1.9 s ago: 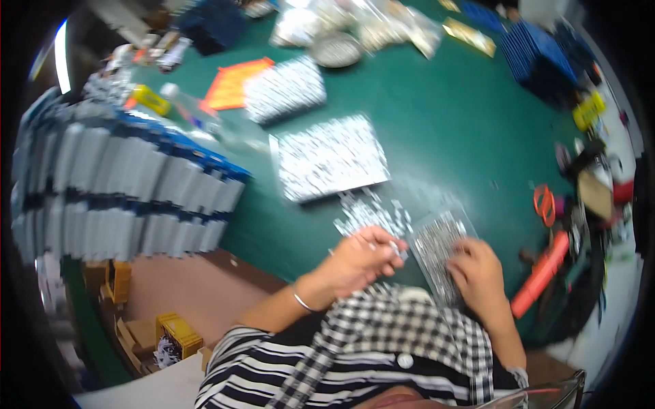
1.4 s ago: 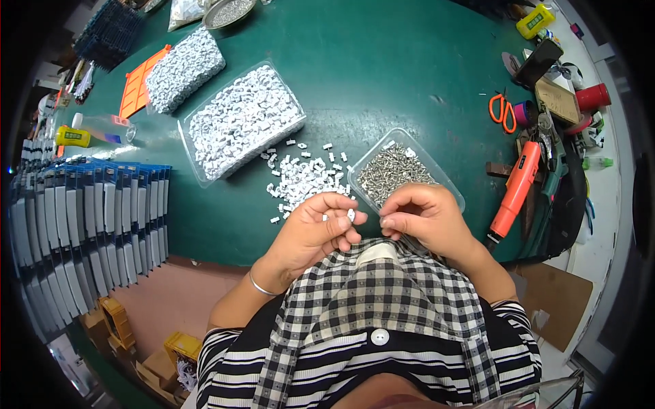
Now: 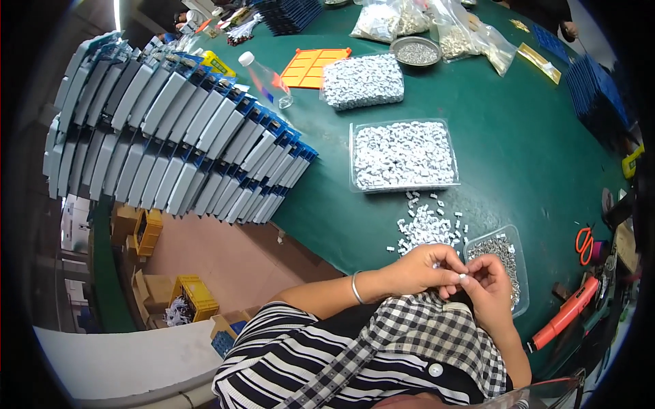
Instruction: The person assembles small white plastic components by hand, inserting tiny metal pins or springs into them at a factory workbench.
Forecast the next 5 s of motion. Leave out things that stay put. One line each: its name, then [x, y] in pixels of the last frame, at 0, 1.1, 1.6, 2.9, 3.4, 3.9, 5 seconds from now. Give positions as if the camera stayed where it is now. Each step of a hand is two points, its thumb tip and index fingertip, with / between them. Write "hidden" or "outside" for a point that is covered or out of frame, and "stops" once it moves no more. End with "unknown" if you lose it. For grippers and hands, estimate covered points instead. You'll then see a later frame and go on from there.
small white plastic component: hidden hidden hidden [450, 273] [452, 273] [463, 284] hidden
left hand: [456, 277]/[461, 274] [384, 395]/outside [365, 384]/[348, 369] [449, 268]/[457, 267] [448, 273]/[455, 269] [459, 285]/[463, 281] [437, 227]/[451, 227]
right hand: [462, 279]/[470, 269] [505, 277]/[511, 272] [499, 280]/[497, 269] [475, 290]/[477, 284] [462, 283]/[463, 278] [464, 292]/[468, 287] [487, 286]/[494, 281]

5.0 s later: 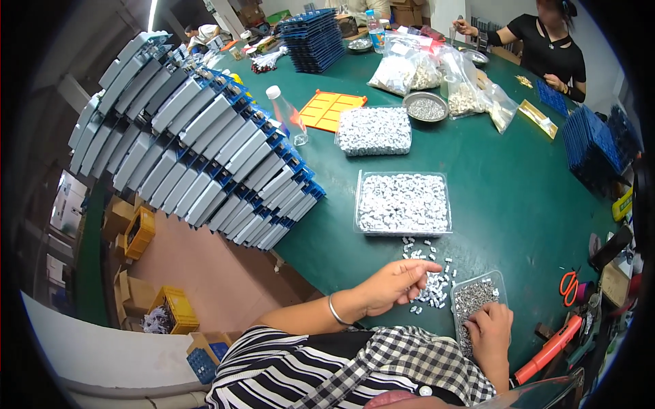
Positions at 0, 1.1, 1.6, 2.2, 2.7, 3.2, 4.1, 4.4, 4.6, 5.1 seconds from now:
small white plastic component: hidden [454, 299] [458, 301] [469, 306] [468, 308] [463, 321] hidden hidden hidden hidden
small white plastic component: hidden hidden hidden hidden hidden hidden hidden [449, 278] [453, 289] [442, 303]
left hand: [425, 269]/[438, 271] [447, 295]/[454, 296] [454, 295]/[455, 294] [466, 302]/[469, 301] [464, 306]/[466, 305] [461, 323]/[462, 322] [433, 251]/[438, 248] [444, 264]/[458, 274] [447, 282]/[459, 279] [440, 301]/[450, 298]
right hand: [469, 325]/[476, 321] [483, 321]/[484, 317] [481, 320]/[484, 312] [468, 315]/[471, 310] [467, 315]/[473, 310] [460, 326]/[471, 314] [468, 325]/[473, 318] unknown

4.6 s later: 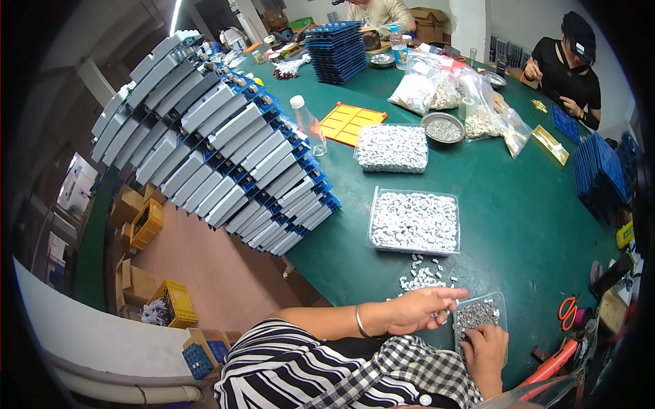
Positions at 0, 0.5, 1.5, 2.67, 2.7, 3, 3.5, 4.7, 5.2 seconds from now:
small white plastic component: [455, 301] [445, 313] [438, 335] [444, 326] [444, 326] [447, 330] hidden hidden hidden
left hand: [451, 293]/[462, 291] [443, 310]/[452, 309] [434, 332]/[437, 330] [438, 328]/[442, 320] [438, 329]/[442, 321] [441, 332]/[446, 324] [415, 272]/[419, 257] [441, 317]/[446, 316] [442, 319]/[447, 317]
right hand: [466, 344]/[471, 339] [480, 337]/[482, 330] [439, 340]/[448, 330] [447, 331]/[453, 326] [446, 332]/[453, 326] [451, 328]/[458, 330] [465, 338]/[471, 329] [456, 334]/[456, 330] [451, 331]/[453, 328]

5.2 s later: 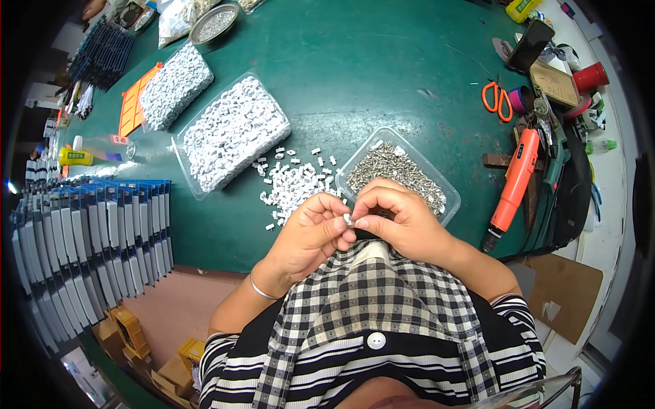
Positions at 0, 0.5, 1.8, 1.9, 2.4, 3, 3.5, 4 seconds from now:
small white plastic component: [348, 219] [351, 231] [355, 225] [349, 219] [361, 222] hidden hidden hidden
left hand: [340, 216]/[345, 209] [343, 229]/[344, 222] [348, 229]/[349, 217] [342, 221]/[344, 212] [352, 222]/[355, 214] [256, 189]/[270, 183] [332, 207]/[343, 196] [336, 209]/[346, 204]
right hand: [360, 222]/[361, 218] [356, 233]/[354, 214] [351, 238]/[372, 228] [355, 236]/[373, 220] [354, 227]/[368, 214] [391, 210]/[391, 194] [395, 204]/[393, 197] [395, 198]/[396, 191]

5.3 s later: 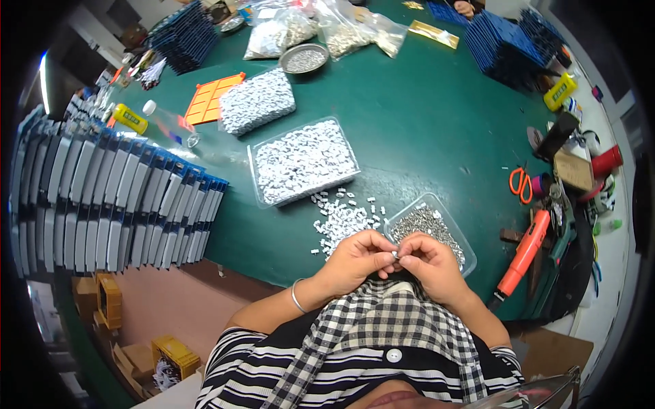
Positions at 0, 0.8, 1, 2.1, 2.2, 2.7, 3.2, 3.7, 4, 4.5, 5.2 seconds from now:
left hand: [388, 256]/[391, 250] [394, 264]/[398, 259] [397, 262]/[402, 257] [345, 245]/[345, 227] [342, 249]/[339, 230] [342, 243]/[344, 232] [339, 237]/[341, 228] [383, 256]/[386, 247] [355, 228]/[358, 220] [339, 227]/[338, 218] [320, 173]/[319, 169]
right hand: [402, 259]/[400, 257] [399, 265]/[401, 255] [403, 261]/[406, 251] [431, 258]/[433, 248] [431, 254]/[433, 247] [441, 251]/[439, 248] [436, 250]/[434, 244] [432, 257]/[430, 250] [430, 252]/[428, 247] [437, 255]/[438, 250] [438, 258]/[439, 253]

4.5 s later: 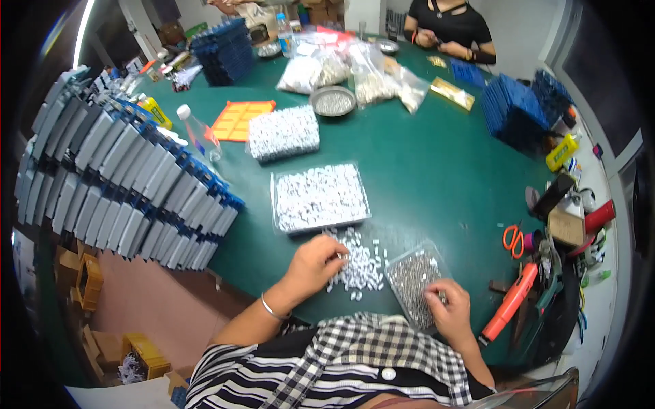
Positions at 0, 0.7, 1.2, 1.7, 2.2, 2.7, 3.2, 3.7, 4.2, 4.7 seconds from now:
handful of white plastic components: hidden hidden hidden hidden [285, 161] [293, 176] [389, 280] [396, 286] [393, 283] [393, 279]
left hand: [343, 260]/[343, 252] [334, 208]/[334, 204] [338, 198]/[337, 189] [317, 165]/[316, 166] [277, 141]/[284, 145] [289, 153]/[294, 152] [390, 273]/[396, 276] [399, 276]/[403, 281] [402, 282]/[403, 286] [406, 285]/[405, 282]
right hand: [429, 295]/[430, 291] [430, 298]/[431, 293] [428, 296]/[429, 292] [425, 293]/[426, 290] [429, 293]/[431, 291] [433, 292]/[433, 288] [414, 293]/[417, 290] [407, 295]/[410, 289] [405, 296]/[413, 283] [406, 292]/[408, 278]

